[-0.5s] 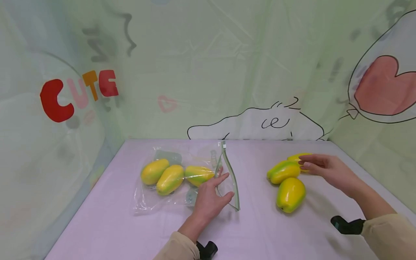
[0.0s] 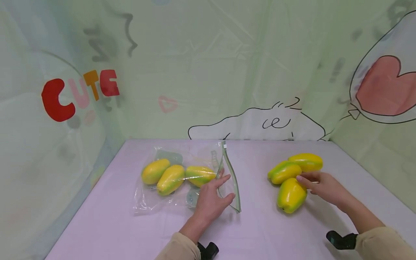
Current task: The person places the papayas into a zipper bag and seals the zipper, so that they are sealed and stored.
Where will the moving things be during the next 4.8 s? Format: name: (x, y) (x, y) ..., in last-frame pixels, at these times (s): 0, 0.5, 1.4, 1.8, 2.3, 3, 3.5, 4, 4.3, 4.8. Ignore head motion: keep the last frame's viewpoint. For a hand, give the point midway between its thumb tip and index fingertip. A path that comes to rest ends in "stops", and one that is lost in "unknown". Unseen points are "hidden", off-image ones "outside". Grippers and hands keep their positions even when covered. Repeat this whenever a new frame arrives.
yellow-green papaya: (292, 195) (292, 196) (304, 207) (302, 200) (283, 181) (241, 179) (238, 181) (232, 187) (227, 187) (212, 191)
right hand: (309, 176) (305, 180) (323, 199) (323, 194) (304, 177) (257, 175) (252, 177) (246, 183) (241, 184) (235, 190)

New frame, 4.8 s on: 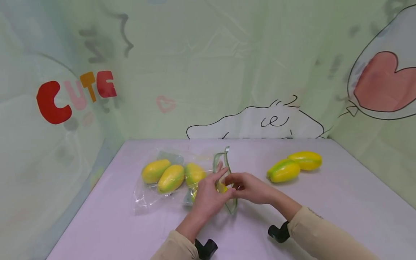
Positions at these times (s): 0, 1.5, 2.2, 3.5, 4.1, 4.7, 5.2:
yellow-green papaya: (211, 191) (188, 197) stops
yellow-green papaya: (283, 171) (283, 171) (283, 171) (281, 174) (280, 176) (270, 170) (243, 187)
right hand: (233, 190) (295, 148) (301, 156) (299, 168) (298, 173) (290, 167) (263, 181)

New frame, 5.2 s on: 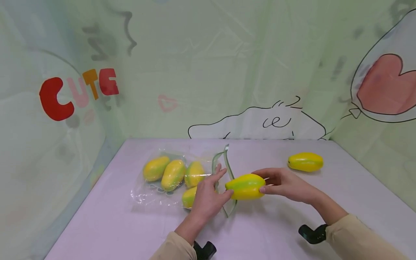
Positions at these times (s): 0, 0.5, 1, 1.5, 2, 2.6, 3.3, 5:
yellow-green papaya: (246, 187) (238, 190) (234, 189) (231, 194) (228, 192) (199, 198) stops
left hand: (239, 178) (240, 179) (236, 172) (235, 185) (232, 175) (232, 171) unknown
right hand: (264, 182) (254, 185) (248, 184) (245, 190) (241, 189) (238, 186) (286, 158) (325, 157)

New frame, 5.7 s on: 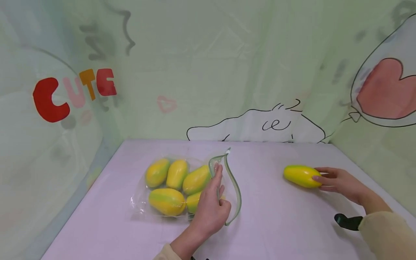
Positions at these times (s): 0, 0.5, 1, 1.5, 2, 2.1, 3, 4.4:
yellow-green papaya: (303, 176) (301, 171) (281, 170) (254, 183) (247, 185) (244, 184) (234, 182) (217, 181)
right hand: (323, 174) (322, 169) (302, 168) (275, 180) (265, 182) (262, 182) (248, 182) (239, 180)

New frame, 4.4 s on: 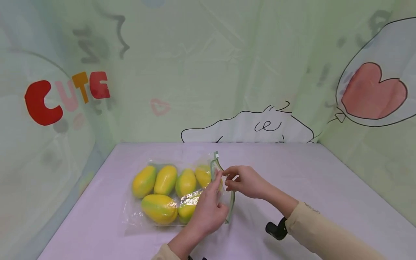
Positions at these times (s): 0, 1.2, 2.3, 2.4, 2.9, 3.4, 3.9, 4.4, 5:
left hand: (231, 187) (236, 198) (235, 155) (235, 156) (233, 156) (228, 151) (229, 149) (229, 148) (227, 145)
right hand: (233, 179) (232, 160) (238, 155) (237, 156) (235, 158) (236, 168) (240, 182) (242, 202) (246, 228)

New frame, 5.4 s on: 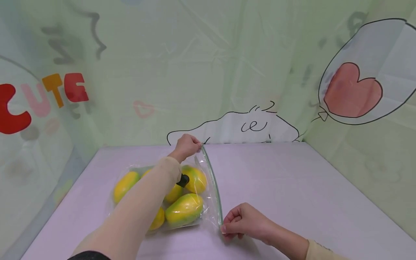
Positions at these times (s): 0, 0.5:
right hand: (232, 229) (230, 215)

